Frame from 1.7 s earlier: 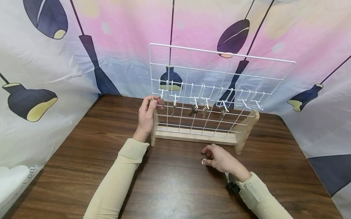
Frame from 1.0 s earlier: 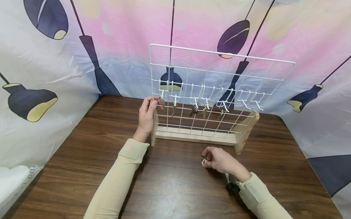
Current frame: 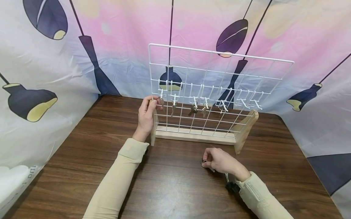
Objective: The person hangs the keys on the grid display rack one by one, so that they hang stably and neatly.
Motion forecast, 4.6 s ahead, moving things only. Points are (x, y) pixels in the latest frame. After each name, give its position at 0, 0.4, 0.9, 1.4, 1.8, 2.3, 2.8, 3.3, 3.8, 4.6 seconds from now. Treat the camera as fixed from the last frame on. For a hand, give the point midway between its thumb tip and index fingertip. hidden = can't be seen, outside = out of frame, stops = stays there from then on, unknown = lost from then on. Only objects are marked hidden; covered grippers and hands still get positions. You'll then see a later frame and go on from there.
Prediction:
silver key with ring: (207, 165) (207, 165) (208, 165) (206, 163) (203, 159) (212, 151) (220, 134) (232, 124) (238, 119) (241, 116)
right hand: (200, 164) (200, 163) (199, 161) (200, 159) (201, 156) (207, 145) (220, 128) (235, 118) (244, 113) (247, 111)

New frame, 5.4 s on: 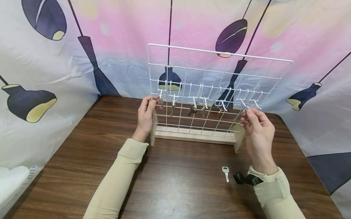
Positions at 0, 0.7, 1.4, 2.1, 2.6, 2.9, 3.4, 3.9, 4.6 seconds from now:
right hand: (245, 110) (245, 113) (234, 135) (221, 164) (221, 168) (222, 170) (224, 169) (224, 167) (223, 166)

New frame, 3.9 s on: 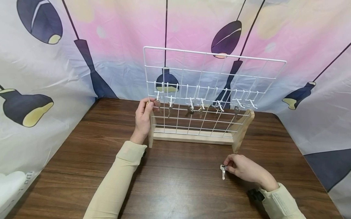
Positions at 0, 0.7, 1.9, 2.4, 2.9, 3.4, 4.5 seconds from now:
silver square-headed key with ring: (223, 171) (222, 171) (222, 168) (222, 161) (228, 150) (238, 136) (251, 120)
right hand: (222, 168) (221, 166) (223, 163) (222, 159) (228, 147) (238, 133) (255, 115)

